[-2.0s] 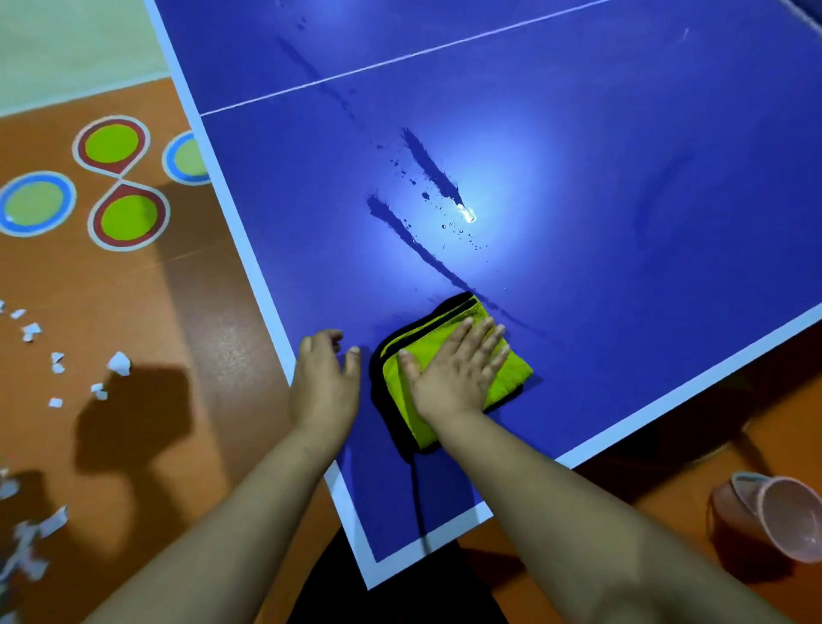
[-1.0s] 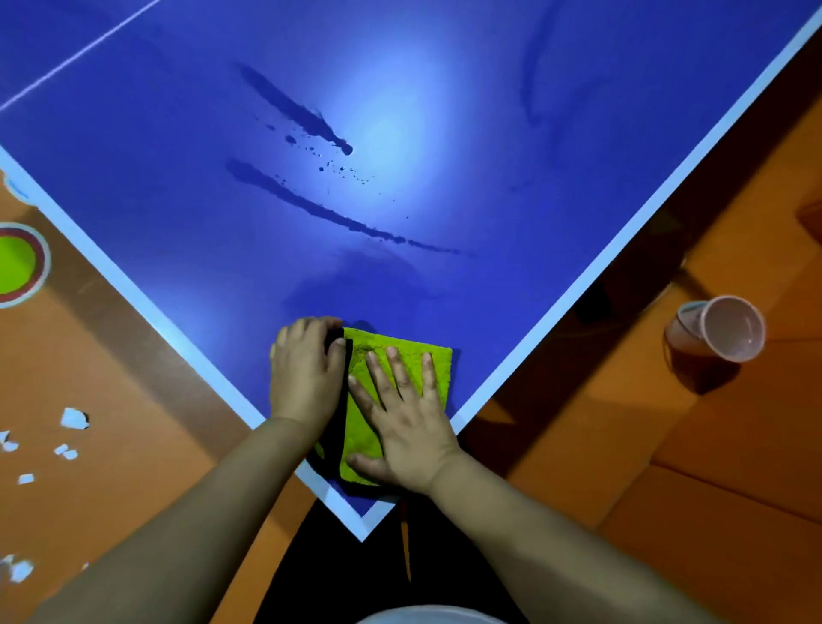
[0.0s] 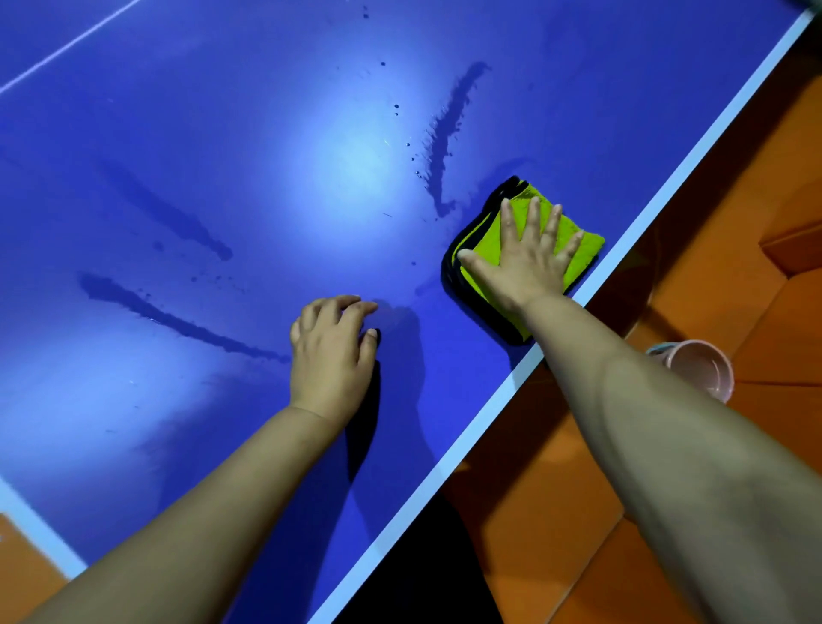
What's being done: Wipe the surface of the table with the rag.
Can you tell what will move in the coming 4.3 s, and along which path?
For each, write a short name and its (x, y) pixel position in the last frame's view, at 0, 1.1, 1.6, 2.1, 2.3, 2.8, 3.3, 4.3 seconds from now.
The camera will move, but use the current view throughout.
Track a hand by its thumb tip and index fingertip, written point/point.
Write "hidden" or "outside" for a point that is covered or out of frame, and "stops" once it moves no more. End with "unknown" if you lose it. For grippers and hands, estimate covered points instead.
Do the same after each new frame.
yellow-green rag with black trim: (520, 261) (196, 552) (313, 385) (442, 231) (455, 205) (300, 297) (127, 460) (322, 245)
left hand: (366, 329)/(368, 308) (46, 503)/(58, 471) (188, 367)/(195, 328) (264, 247)/(275, 223) (260, 237)/(279, 220) (156, 250)/(189, 233) outside/(29, 314) (175, 181)/(195, 144)
right hand: (462, 251)/(509, 201) (107, 569)/(193, 486) (256, 362)/(345, 329) (412, 203)/(464, 176) (427, 187)/(461, 150) (262, 295)/(295, 241) (80, 459)/(147, 399) (302, 204)/(367, 208)

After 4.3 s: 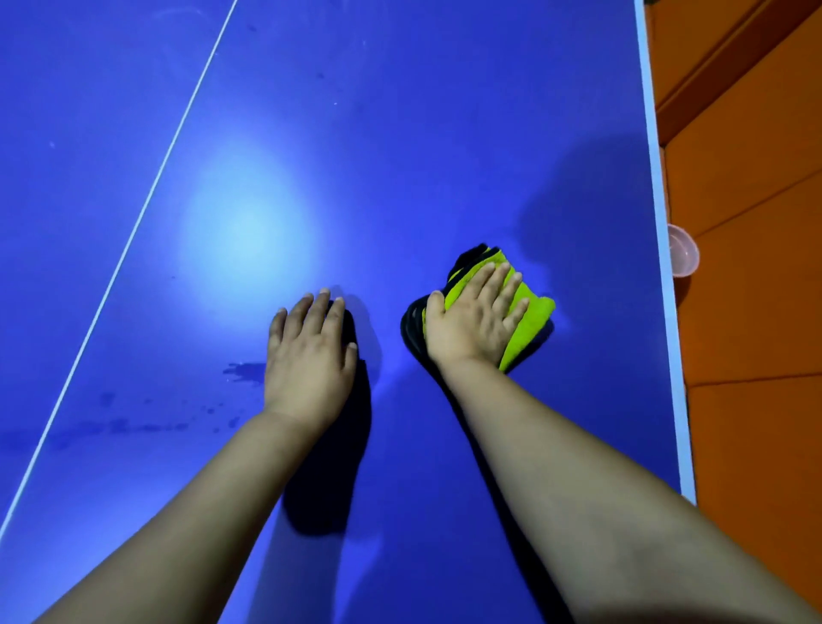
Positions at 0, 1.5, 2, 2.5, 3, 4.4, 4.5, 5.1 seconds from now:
yellow-green rag with black trim: (478, 313) (355, 608) (328, 537) (393, 291) (404, 192) (169, 593) (175, 528) (285, 269)
left hand: (342, 336)/(332, 293) (146, 563)/(163, 517) (129, 506)/(128, 461) (208, 304)/(194, 260) (209, 291)/(206, 273) outside outside (96, 283)/(96, 252)
right hand: (439, 290)/(497, 261) outside/(326, 529) (282, 512)/(356, 465) (359, 270)/(417, 246) (370, 189)/(397, 146) (99, 592)/(192, 508) (113, 527)/(201, 452) (248, 255)/(299, 215)

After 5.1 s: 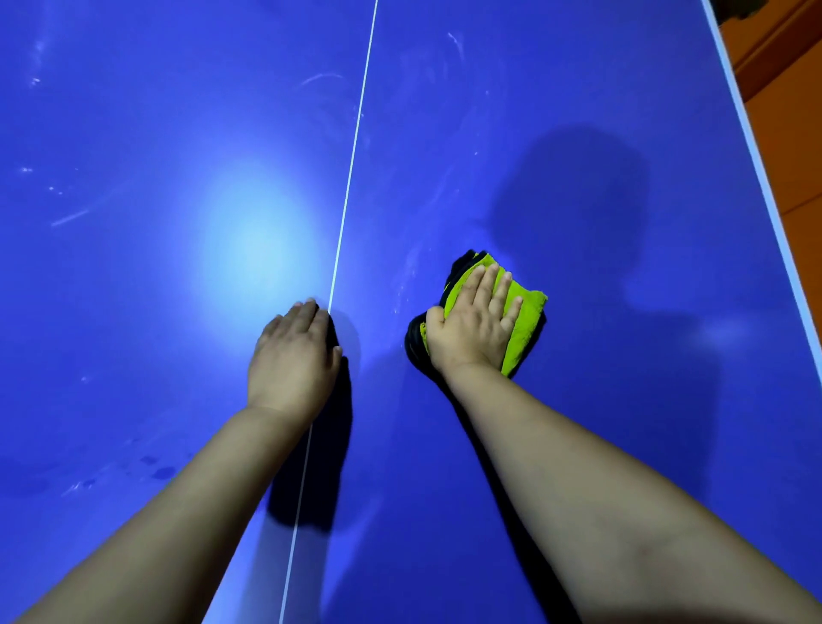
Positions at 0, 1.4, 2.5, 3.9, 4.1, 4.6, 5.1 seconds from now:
yellow-green rag with black trim: (478, 319) (391, 509) (369, 404) (324, 409) (299, 518) outside (266, 448)
left hand: (327, 348)/(318, 318) (229, 488)/(242, 457) (227, 391)/(229, 347) (163, 417)/(177, 394) (98, 500)/(102, 498) (12, 606)/(12, 592) (62, 465)/(68, 420)
right hand: (443, 308)/(486, 268) (350, 537)/(348, 449) (333, 388)/(381, 337) (293, 440)/(284, 366) (263, 555)/(261, 462) outside/(247, 594) (223, 417)/(292, 380)

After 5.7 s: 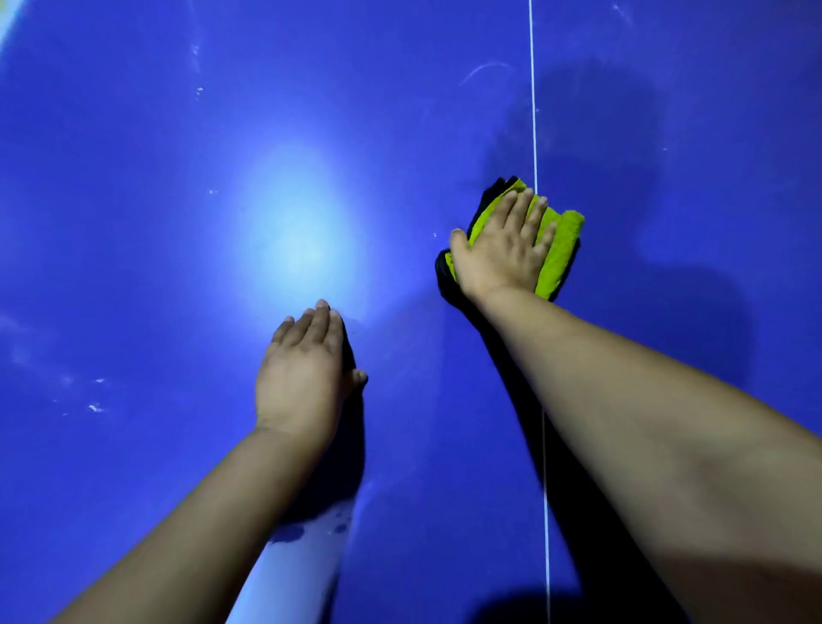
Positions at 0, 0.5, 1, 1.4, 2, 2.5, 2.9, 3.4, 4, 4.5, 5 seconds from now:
yellow-green rag with black trim: (511, 246) (472, 269) (422, 525) outside (384, 443) (413, 228) (395, 217) (296, 410) outside (188, 562) (273, 310)
left hand: (363, 357)/(334, 292) (360, 357)/(332, 293) (222, 491)/(251, 450) outside (233, 430)/(229, 379) (255, 348)/(223, 260) (258, 343)/(224, 260) (124, 430)/(136, 405) outside outside/(18, 418) (81, 327)/(66, 260)
right hand: (461, 231)/(517, 192) (432, 278)/(433, 213) (377, 559)/(380, 460) outside (338, 412)/(407, 369) (365, 221)/(416, 176) (354, 220)/(364, 162) (247, 439)/(260, 354) outside (129, 546)/(225, 482) (231, 286)/(287, 243)

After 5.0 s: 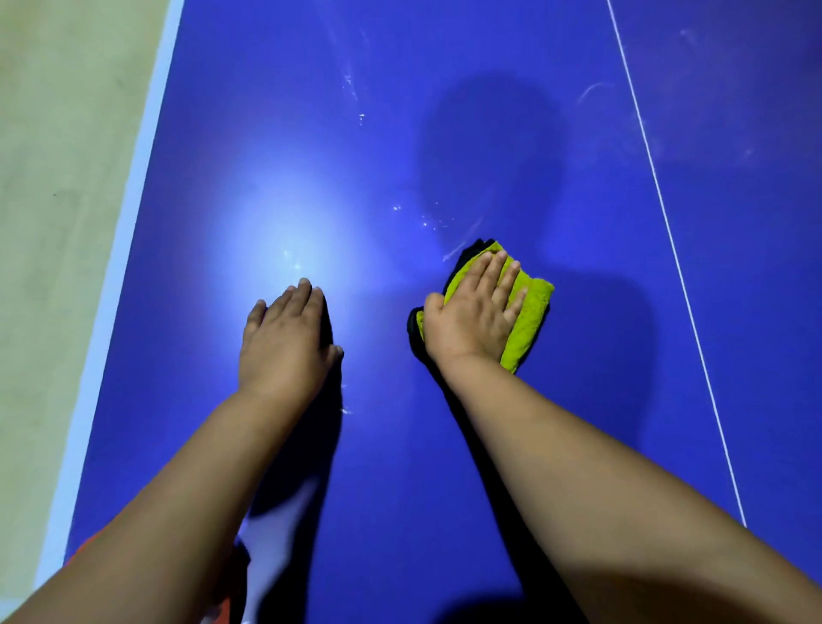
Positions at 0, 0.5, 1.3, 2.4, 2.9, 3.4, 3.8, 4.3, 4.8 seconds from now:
yellow-green rag with black trim: (483, 309) (458, 225) (406, 543) (370, 388) (369, 211) (287, 263) (262, 392) (248, 303) (234, 207)
left hand: (333, 337)/(316, 277) (333, 334)/(316, 276) (177, 478)/(179, 488) (156, 394)/(136, 341) (197, 340)/(118, 265) (176, 336)/(109, 273) (95, 395)/(38, 322) (96, 396)/(23, 327) (108, 377)/(34, 308)
right hand: (443, 291)/(492, 250) (422, 234)/(421, 177) (370, 583)/(356, 482) (328, 359)/(392, 322) (330, 202)/(370, 160) (258, 298)/(232, 234) (210, 422)/(207, 341) (195, 292)/(253, 244) (184, 208)/(212, 151)

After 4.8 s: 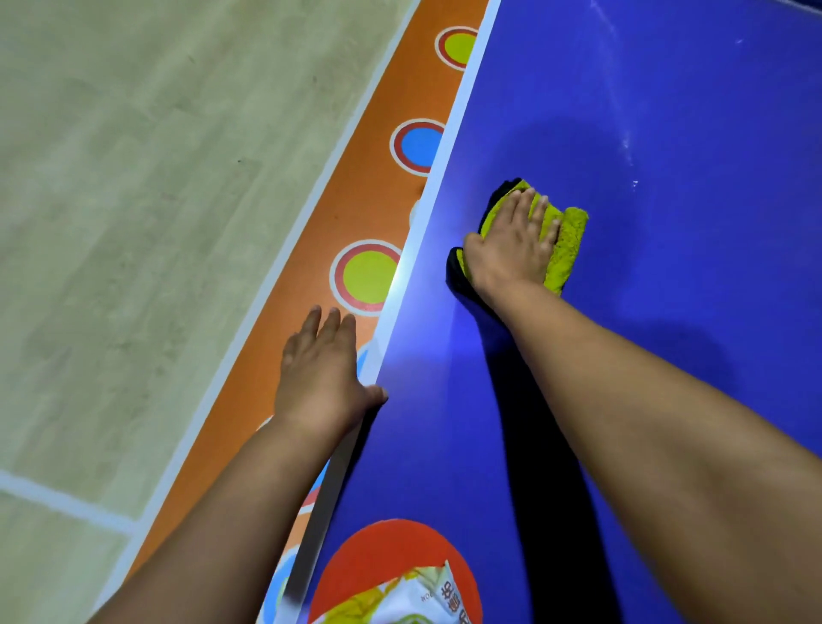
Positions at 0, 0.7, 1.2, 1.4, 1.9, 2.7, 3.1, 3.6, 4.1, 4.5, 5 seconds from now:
yellow-green rag with black trim: (519, 247) (419, 389) (428, 436) (453, 449) (565, 528) outside outside outside outside outside outside
left hand: (389, 378)/(348, 297) (296, 481)/(262, 421) (259, 549)/(229, 490) (280, 558)/(250, 506) outside outside outside outside outside outside outside
right hand: (476, 237)/(516, 192) (374, 409)/(364, 333) (421, 479)/(355, 424) (455, 491)/(381, 455) (567, 577)/(481, 537) outside outside outside outside outside outside

